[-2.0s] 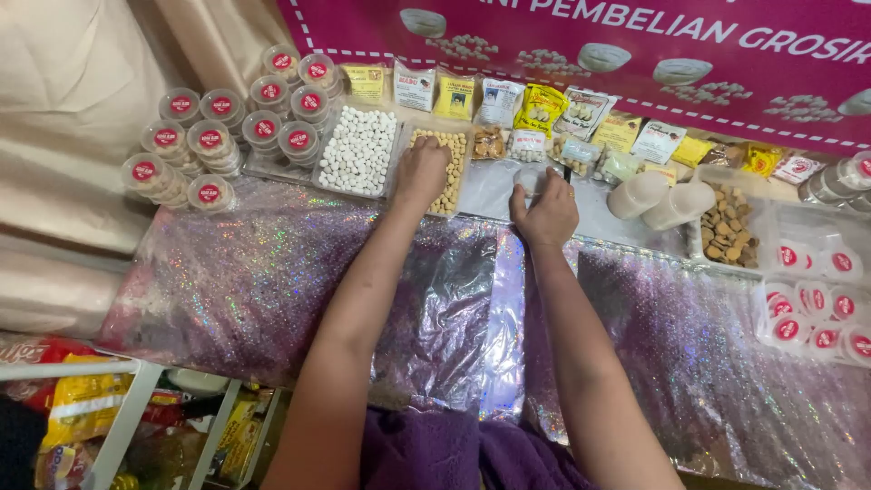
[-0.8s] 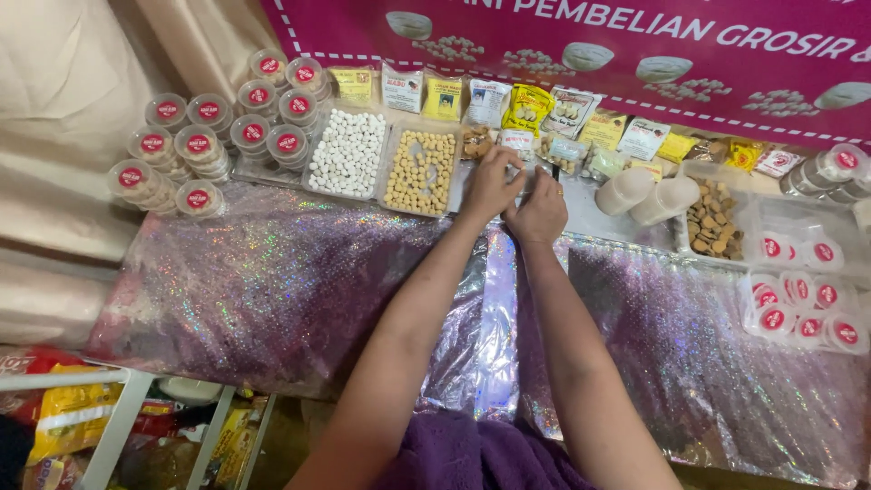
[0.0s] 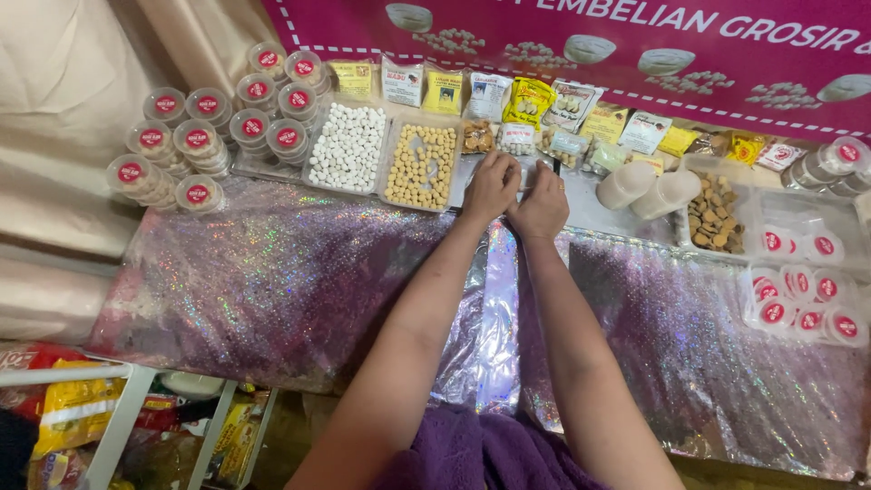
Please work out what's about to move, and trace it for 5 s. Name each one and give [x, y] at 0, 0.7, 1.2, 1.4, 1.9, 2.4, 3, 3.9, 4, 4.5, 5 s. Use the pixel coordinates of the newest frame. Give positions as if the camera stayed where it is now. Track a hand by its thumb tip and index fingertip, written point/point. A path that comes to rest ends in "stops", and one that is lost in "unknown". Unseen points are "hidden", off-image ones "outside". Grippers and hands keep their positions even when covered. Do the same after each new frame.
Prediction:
left hand: [518, 171]/[517, 169] [525, 166]/[518, 174] [524, 168]/[519, 174] [523, 165]/[521, 167] [528, 155]/[523, 148] [459, 132]/[454, 125] [438, 160]/[432, 143] [457, 134]/[445, 127] [486, 138]/[476, 132] [522, 172]/[513, 168] [519, 174]/[516, 170]

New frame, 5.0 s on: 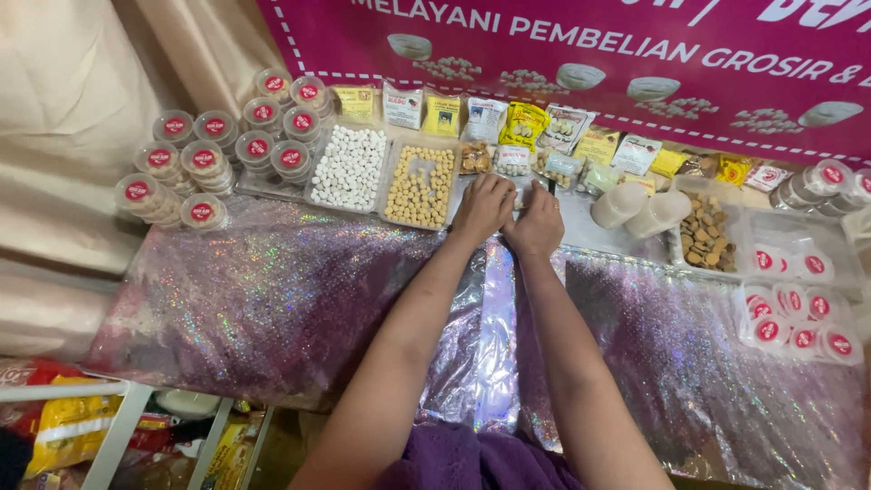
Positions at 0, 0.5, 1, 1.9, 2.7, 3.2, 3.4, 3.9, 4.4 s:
left hand: [515, 194]/[512, 190] [517, 196]/[510, 195] [518, 196]/[511, 197] [518, 197]/[511, 197] [516, 183]/[508, 161] [450, 182]/[453, 172] [416, 178]/[419, 176] [425, 186]/[425, 177] [436, 176]/[439, 167]

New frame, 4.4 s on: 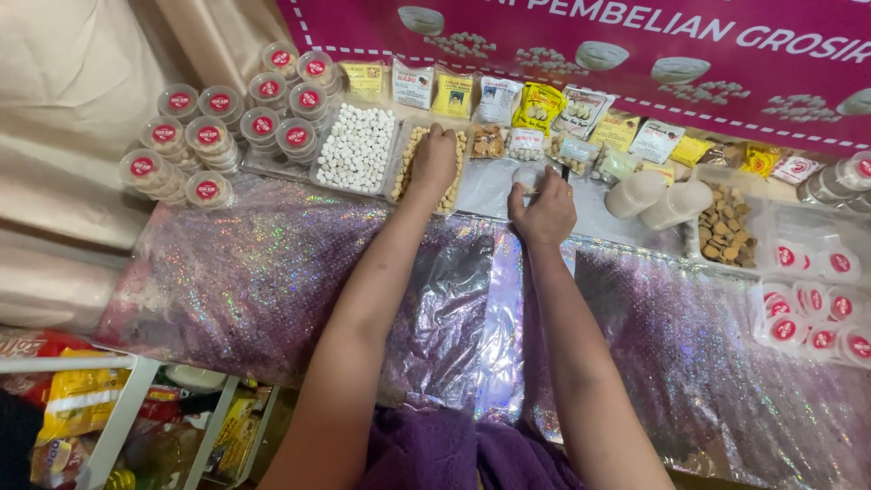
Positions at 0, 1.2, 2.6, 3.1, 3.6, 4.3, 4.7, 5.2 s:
left hand: [445, 156]/[449, 147] [525, 175]/[529, 171] [538, 196]/[542, 176] [538, 198]/[541, 181] [538, 197]/[537, 162] [534, 194]/[530, 160] [510, 149]/[515, 132] [465, 160]/[467, 151]

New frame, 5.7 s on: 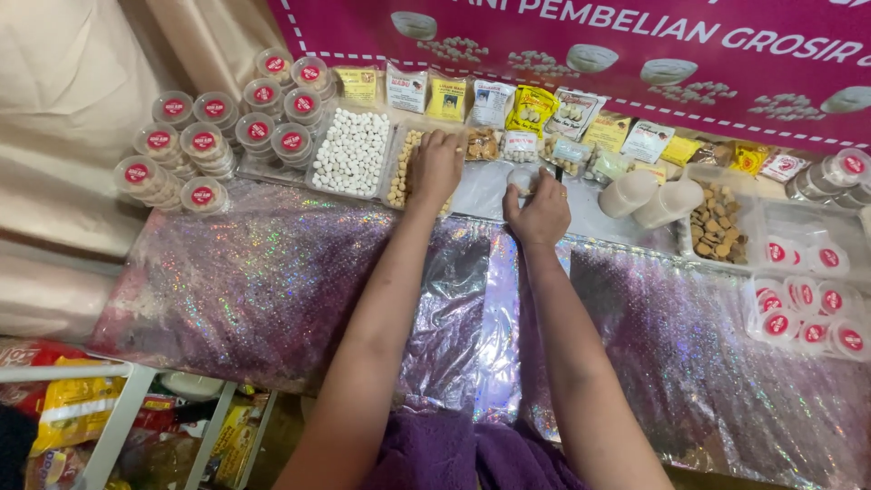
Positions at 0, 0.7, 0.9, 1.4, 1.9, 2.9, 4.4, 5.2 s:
left hand: [461, 154]/[459, 147] [527, 182]/[526, 172] [531, 176]/[533, 166] [510, 170]/[515, 166] [511, 170]/[513, 165] [536, 195]/[528, 157] [461, 159]/[461, 151] [434, 154]/[431, 146]

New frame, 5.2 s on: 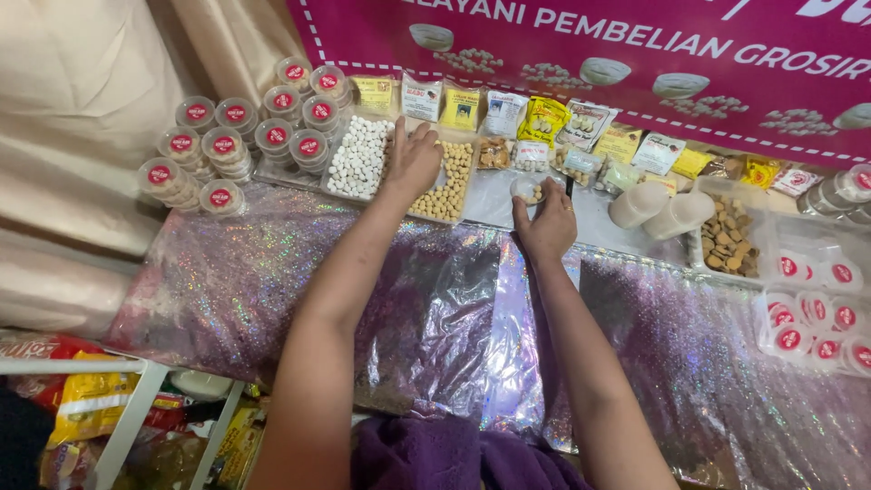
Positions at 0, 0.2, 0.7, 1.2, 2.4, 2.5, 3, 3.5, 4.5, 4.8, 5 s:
left hand: [439, 162]/[436, 155] [461, 157]/[461, 144] [529, 186]/[525, 183] [529, 187]/[525, 182] [528, 185]/[524, 185] [528, 186]/[523, 187] [528, 192]/[523, 191] [528, 194]/[526, 175] [451, 170]/[455, 161] [447, 167]/[447, 157] [446, 165]/[447, 161]

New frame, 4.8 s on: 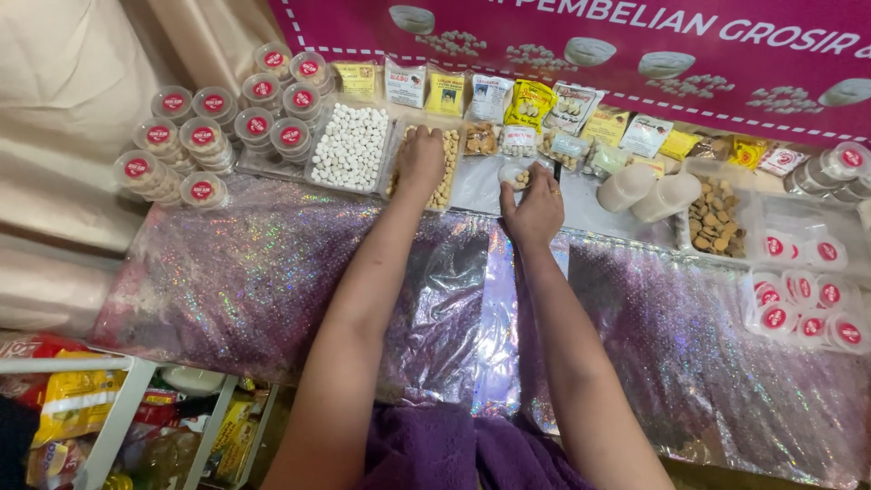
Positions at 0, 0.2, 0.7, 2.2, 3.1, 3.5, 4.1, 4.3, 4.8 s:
left hand: [436, 154]/[436, 144] [436, 152]/[436, 148] [439, 160]/[433, 145] [513, 170]/[512, 170] [518, 175]/[517, 169] [517, 177]/[516, 166] [516, 176]/[515, 163] [517, 177]/[515, 162] [520, 171]/[514, 147]

